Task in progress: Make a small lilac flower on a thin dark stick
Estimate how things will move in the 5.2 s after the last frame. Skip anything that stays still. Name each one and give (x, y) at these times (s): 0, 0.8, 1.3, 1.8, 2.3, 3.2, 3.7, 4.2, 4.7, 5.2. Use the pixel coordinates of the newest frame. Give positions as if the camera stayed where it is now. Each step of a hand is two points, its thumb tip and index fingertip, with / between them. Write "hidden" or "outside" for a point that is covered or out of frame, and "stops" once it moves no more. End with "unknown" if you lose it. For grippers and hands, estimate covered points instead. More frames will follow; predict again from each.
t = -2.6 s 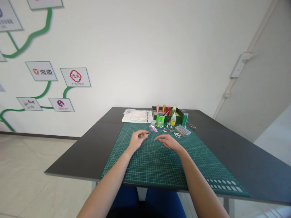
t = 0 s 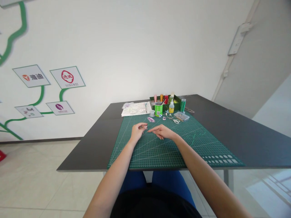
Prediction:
lilac flower on thin dark stick: (151, 120) (157, 128) (161, 134) (163, 135) (160, 129) (153, 119) stops
left hand: (147, 127)/(148, 125) (149, 131)/(152, 130) (154, 137)/(155, 137) (156, 138)/(156, 137) (155, 134)/(154, 132) (148, 126)/(149, 124) stops
right hand: (153, 133)/(147, 133) (157, 127)/(153, 127) (161, 122)/(155, 121) (158, 123)/(153, 122) (157, 125)/(153, 124) (157, 128)/(152, 129) (161, 121)/(159, 122) (158, 124)/(158, 120) (153, 131)/(148, 127) (152, 130)/(147, 129)

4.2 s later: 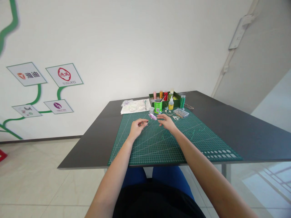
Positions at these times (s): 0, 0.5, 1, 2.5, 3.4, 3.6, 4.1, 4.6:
lilac flower on thin dark stick: (152, 117) (153, 118) (152, 117) (155, 126) (157, 129) (159, 130) (161, 129) (159, 123)
left hand: (148, 123)/(149, 121) (148, 124)/(149, 122) (146, 124)/(148, 122) (147, 128)/(150, 127) (148, 130)/(152, 130) (151, 131)/(154, 131) (153, 131)/(154, 131) (153, 127)/(153, 126)
right hand: (158, 121)/(157, 117) (152, 128)/(147, 124) (152, 127)/(146, 126) (156, 124)/(151, 125) (157, 120)/(153, 120) (158, 119)/(153, 119) (157, 119)/(153, 119) (155, 124)/(152, 124)

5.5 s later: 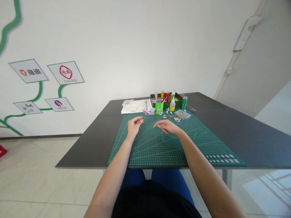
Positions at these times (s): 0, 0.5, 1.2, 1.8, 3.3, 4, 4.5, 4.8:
lilac flower on thin dark stick: (148, 113) (132, 107) (109, 105) (120, 104) (152, 114) (153, 116) (155, 122) (160, 132)
left hand: (143, 120)/(144, 117) (133, 115)/(131, 112) (116, 112)/(114, 111) (124, 112)/(122, 110) (148, 121)/(150, 118) (148, 122)/(149, 120) (149, 127)/(150, 126) (153, 135)/(154, 134)
right hand: (156, 126)/(153, 128) (158, 124)/(155, 124) (179, 119)/(177, 119) (201, 120)/(204, 111) (153, 123)/(150, 123) (155, 125)/(151, 124) (156, 127)/(151, 128) (159, 125)/(153, 124)

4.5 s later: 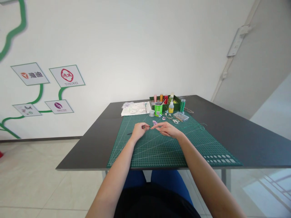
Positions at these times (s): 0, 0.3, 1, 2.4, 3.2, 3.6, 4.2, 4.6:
lilac flower on thin dark stick: (155, 124) (160, 134) (162, 132) (150, 116) (149, 119) (150, 121) (155, 126) (159, 131)
left hand: (148, 128)/(150, 127) (153, 137)/(154, 135) (155, 136)/(155, 135) (147, 123)/(147, 121) (144, 125)/(146, 123) (144, 126)/(146, 124) (148, 129)/(150, 129) (151, 133)/(152, 133)

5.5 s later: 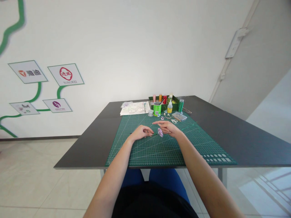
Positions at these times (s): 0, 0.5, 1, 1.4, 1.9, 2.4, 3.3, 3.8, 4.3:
lilac flower on thin dark stick: (160, 132) (159, 127) (156, 124) (154, 121) (152, 120) (150, 117) (148, 116) (149, 118) (152, 119)
left hand: (153, 135)/(154, 134) (153, 132)/(152, 131) (152, 129)/(152, 126) (150, 127)/(151, 125) (149, 126)/(150, 124) (147, 124)/(148, 121) (143, 122)/(145, 120) (144, 123)/(147, 121) (147, 125)/(149, 123)
right hand: (158, 125)/(152, 125) (158, 129)/(151, 127) (154, 129)/(152, 128) (153, 128)/(149, 128) (153, 128)/(148, 128) (153, 129)/(150, 129) (162, 121)/(162, 120) (155, 123)/(155, 117) (151, 127)/(148, 126)

